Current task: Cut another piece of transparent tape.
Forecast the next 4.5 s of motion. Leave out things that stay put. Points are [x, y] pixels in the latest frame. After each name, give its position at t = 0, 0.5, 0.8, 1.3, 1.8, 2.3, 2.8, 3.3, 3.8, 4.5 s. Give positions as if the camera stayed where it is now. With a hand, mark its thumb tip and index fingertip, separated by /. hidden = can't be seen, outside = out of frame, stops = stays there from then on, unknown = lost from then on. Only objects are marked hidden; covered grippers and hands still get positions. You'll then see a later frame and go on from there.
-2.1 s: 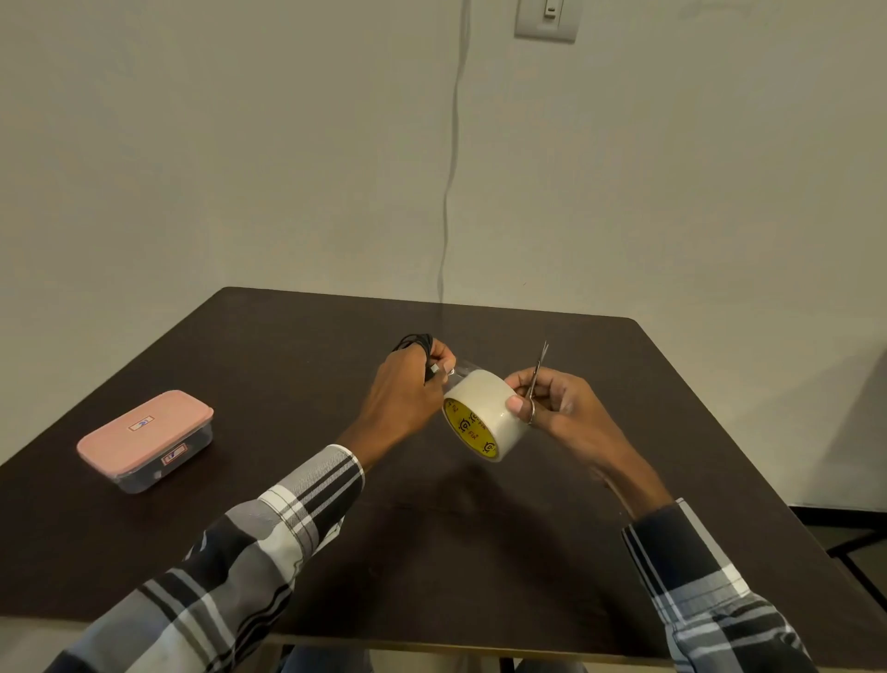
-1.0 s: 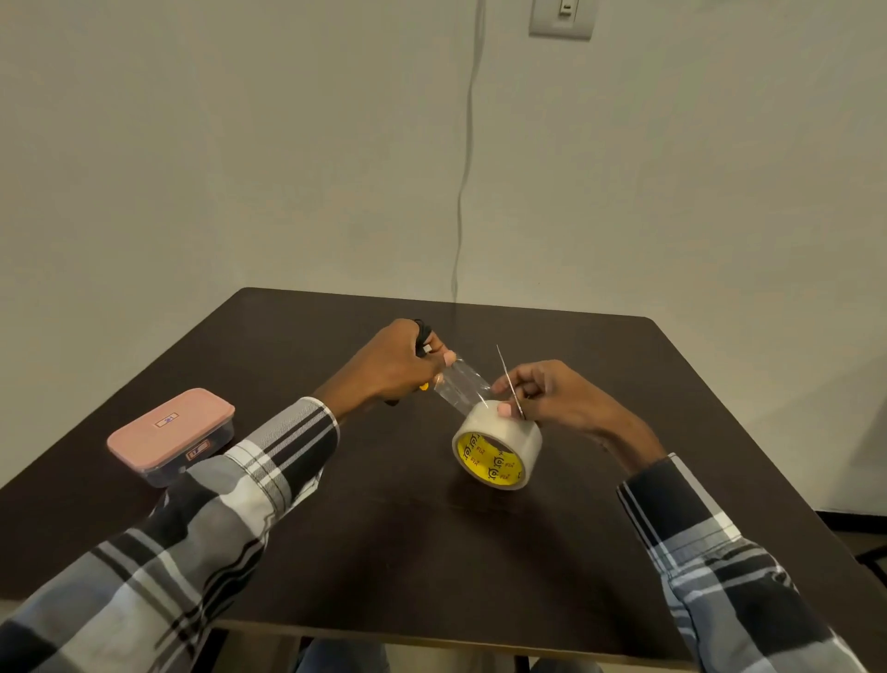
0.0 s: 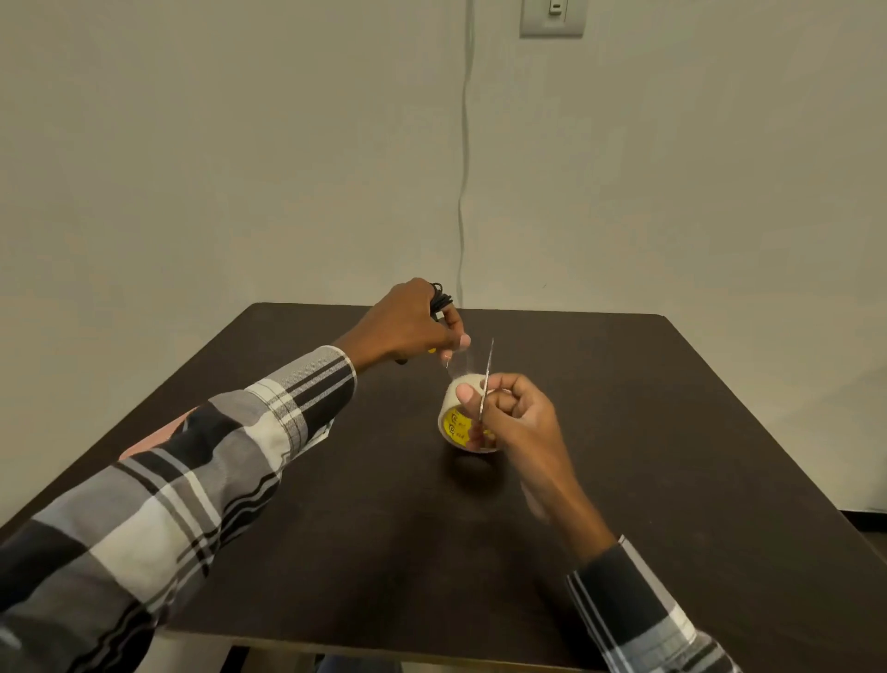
roll of transparent tape: [466, 413] [436, 421] [425, 421] [409, 431] [391, 435] [395, 434] [394, 439] [390, 437] [390, 437] [392, 444]
small metal scissors: [486, 377] [504, 384] [484, 395] [465, 390] [446, 386] [442, 385] [432, 384] [432, 387] [431, 390] [417, 394]
coiled black earphones with yellow tie: [438, 304] [429, 295] [426, 297] [416, 302] [404, 302] [409, 305] [404, 308] [403, 310] [402, 309] [405, 317]
left hand: [468, 337]/[453, 344] [446, 343]/[435, 335] [436, 344]/[428, 335] [423, 350]/[423, 345] [412, 351]/[411, 345] [414, 352]/[413, 349] [410, 355]/[413, 350] [409, 356]/[412, 353] [409, 355]/[410, 351] [413, 362]/[415, 356]
right hand: [456, 391]/[476, 388] [483, 400]/[509, 392] [469, 422]/[497, 406] [453, 414]/[482, 392] [437, 413]/[465, 389] [435, 414]/[462, 386] [429, 413]/[454, 387] [432, 413]/[455, 388] [431, 418]/[451, 392] [414, 418]/[436, 391]

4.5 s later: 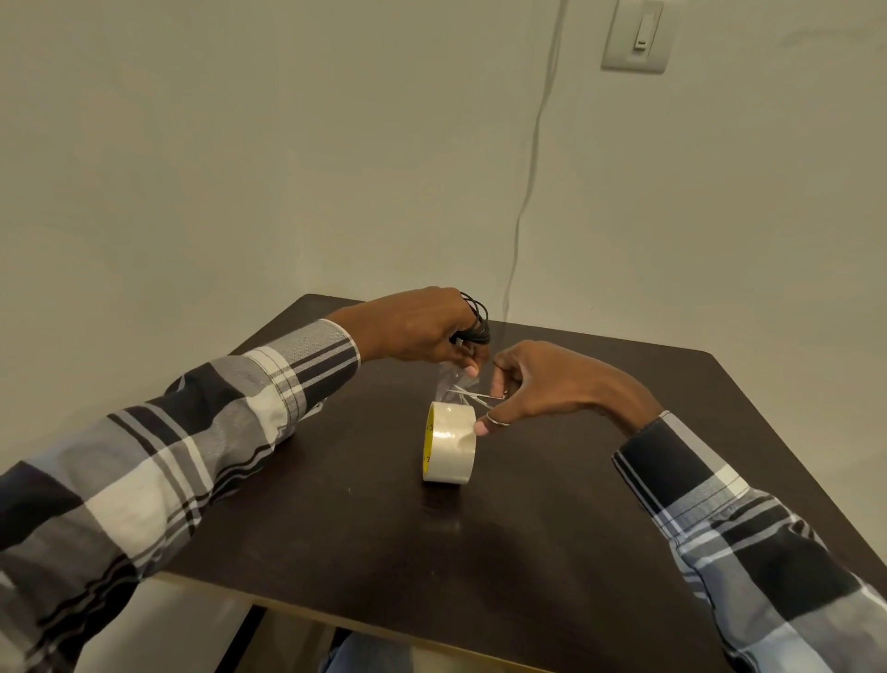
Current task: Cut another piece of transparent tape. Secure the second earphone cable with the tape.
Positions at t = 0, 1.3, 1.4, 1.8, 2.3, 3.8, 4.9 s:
roll of transparent tape: [449, 443] [437, 441] [437, 440] [438, 435] [549, 449] [602, 464] [620, 460]
small metal scissors: [478, 398] [468, 416] [464, 417] [467, 402] [552, 401] [600, 445] [598, 449]
coiled black earphones with yellow tie: [474, 323] [437, 306] [435, 304] [424, 331] [449, 340] [497, 401] [492, 400]
cut piece of transparent tape: hidden [447, 358] [446, 356] [443, 370] [470, 379] [552, 420] [550, 412]
left hand: [477, 367]/[478, 362] [454, 341]/[449, 338] [454, 341]/[448, 335] [438, 380]/[437, 351] [465, 385]/[467, 358] [537, 419]/[536, 406] [534, 411]/[535, 400]
right hand: [475, 420]/[495, 398] [454, 445]/[469, 438] [447, 445]/[462, 435] [458, 436]/[466, 421] [548, 436]/[558, 419] [598, 459]/[600, 455] [552, 419]/[574, 414]

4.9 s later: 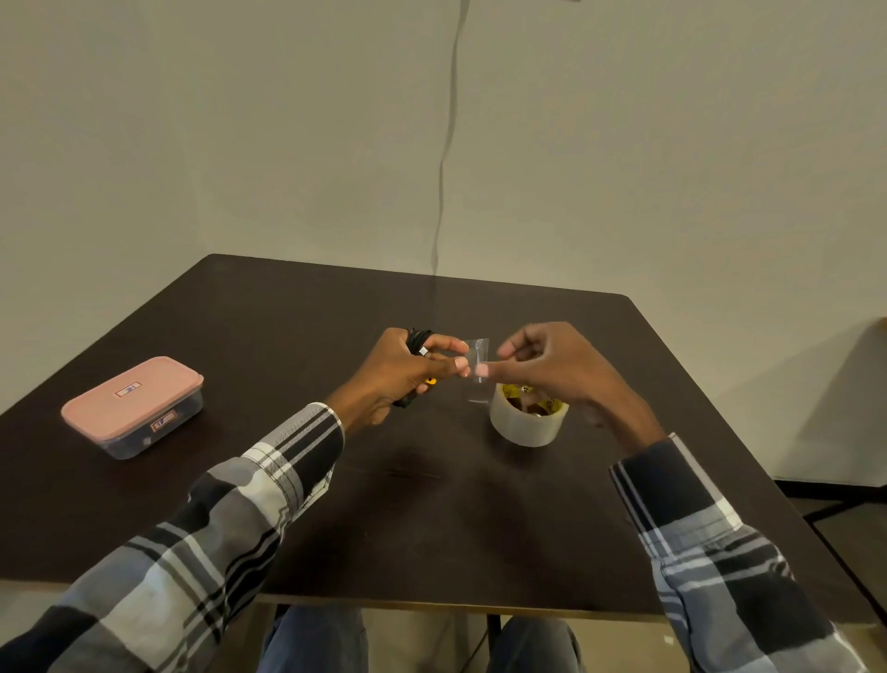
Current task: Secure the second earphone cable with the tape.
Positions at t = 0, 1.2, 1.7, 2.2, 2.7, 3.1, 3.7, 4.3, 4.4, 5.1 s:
coiled black earphones with yellow tie: [419, 354] [377, 362] [385, 365] [387, 362] [406, 369] [412, 369] [429, 370] [435, 370] [437, 370] [448, 370]
cut piece of transparent tape: [477, 361] [427, 312] [406, 319] [411, 320] [436, 328] [437, 335] [439, 345] [448, 351] [452, 349] [463, 325]
left hand: [461, 361]/[463, 350] [353, 283]/[371, 353] [364, 287]/[373, 360] [369, 289]/[374, 362] [412, 296]/[392, 368] [436, 303]/[419, 371] [429, 310]/[437, 348] [429, 317]/[437, 355] [432, 317]/[441, 348] [438, 322]/[450, 346]
right hand: [478, 367]/[501, 361] [421, 329]/[435, 307] [398, 343]/[420, 320] [399, 344]/[389, 342] [419, 347]/[406, 334] [427, 347]/[415, 331] [435, 341]/[435, 319] [432, 353]/[430, 336] [435, 346]/[432, 334] [459, 329]/[455, 325]

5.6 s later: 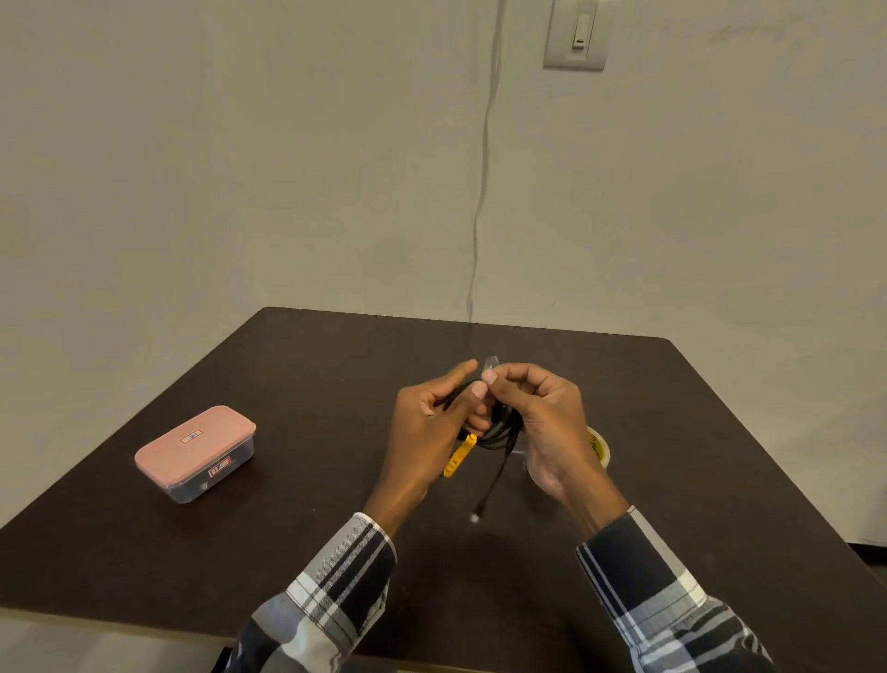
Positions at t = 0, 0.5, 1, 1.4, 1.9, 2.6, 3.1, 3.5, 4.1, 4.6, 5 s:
coiled black earphones with yellow tie: [489, 420] [481, 416] [473, 415] [469, 416] [467, 412] [466, 413] [471, 426] [468, 428] [472, 423] [470, 425] [449, 421]
cut piece of transparent tape: [491, 369] [479, 365] [469, 372] [462, 375] [461, 376] [461, 385] [471, 396] [474, 400] [469, 393] [471, 393] [454, 389]
left hand: [480, 386]/[476, 359] [471, 374]/[481, 373] [458, 376]/[469, 380] [451, 377]/[465, 383] [466, 385]/[436, 343] [453, 382]/[455, 384] [464, 399]/[469, 413] [459, 401]/[470, 414] [470, 396]/[472, 414] [466, 391]/[471, 396] [438, 391]/[441, 392]
right hand: [488, 376]/[487, 379] [483, 368]/[485, 365] [479, 389]/[480, 383] [476, 389]/[465, 376] [476, 385]/[470, 368] [472, 395]/[469, 386] [483, 398]/[472, 387] [472, 418]/[467, 388] [477, 382]/[475, 383] [478, 383]/[475, 375] [474, 403]/[471, 395]

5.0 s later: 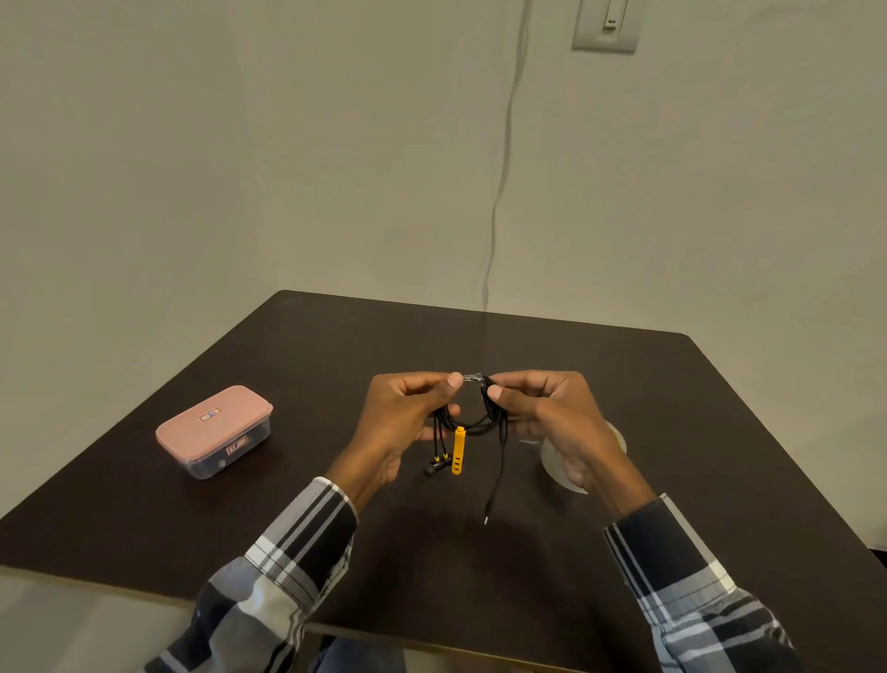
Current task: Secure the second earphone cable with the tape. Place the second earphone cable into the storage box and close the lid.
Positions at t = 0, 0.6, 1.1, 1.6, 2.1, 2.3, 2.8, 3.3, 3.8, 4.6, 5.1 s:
coiled black earphones with yellow tie: [470, 408] [446, 467] [444, 473] [428, 469] stops
cut piece of transparent tape: [473, 377] [448, 442] [448, 452] stops
clear plastic storage box: [220, 445] [220, 445] [220, 445] [220, 445] [221, 436] [239, 435] [349, 445] [363, 448] [355, 448] [337, 433] [336, 448]
pink box lid: [213, 422] [213, 422] [213, 422] [213, 422] [212, 419] [237, 417] [352, 421] [368, 426] [360, 425] [358, 397] [364, 404]
left hand: [456, 379]/[459, 379] [423, 453]/[427, 450] [425, 449]/[423, 451] [300, 381]/[301, 380] [251, 437]/[177, 406] [268, 439]/[204, 400] [367, 458]/[335, 397] [373, 477]/[338, 395] [370, 473]/[344, 405] [366, 469]/[331, 400] [351, 419]/[318, 383]
right hand: [492, 392]/[489, 384] [469, 448]/[471, 449] [466, 443]/[474, 450] [383, 378]/[384, 385] [252, 410]/[264, 388] [276, 412]/[280, 388] [381, 432]/[376, 398] [400, 432]/[390, 405] [399, 438]/[386, 409] [384, 374]/[391, 379] [464, 413]/[477, 423]

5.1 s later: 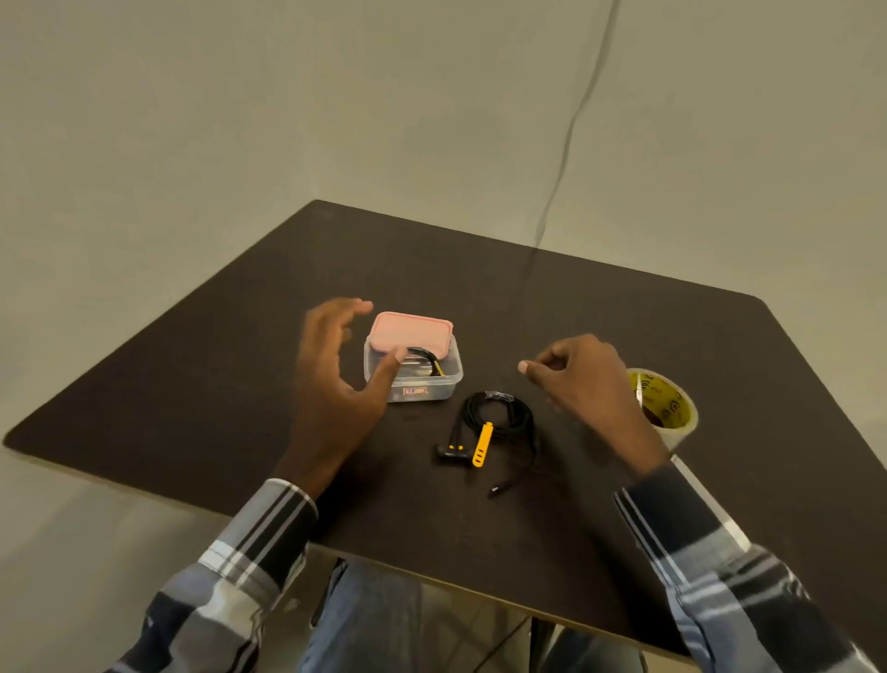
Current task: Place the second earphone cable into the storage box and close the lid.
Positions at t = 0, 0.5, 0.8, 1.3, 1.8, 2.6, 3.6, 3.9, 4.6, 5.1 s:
coiled black earphones with yellow tie: [495, 420] [494, 421] [494, 419] [483, 332] [417, 275] [420, 359] [426, 394] stops
cut piece of transparent tape: [498, 397] [491, 395] [487, 390] [479, 299] [416, 244] [419, 330] [425, 372] hidden hidden hidden
left hand: [403, 352]/[368, 307] [483, 407]/[454, 420] [478, 410]/[458, 433] [462, 320]/[462, 325] [400, 267]/[406, 271] [387, 342]/[386, 372] [401, 363]/[398, 368] [394, 384]/[402, 387] [374, 325]/[378, 329] [377, 342]/[369, 319]
right hand: [521, 358]/[532, 370] [511, 411]/[515, 405] [509, 406]/[510, 396] [507, 331]/[503, 310] [444, 268]/[442, 260] [450, 336]/[437, 340] [449, 369]/[447, 373] [457, 375]/[453, 381] [459, 338]/[458, 345] [451, 323]/[451, 326]

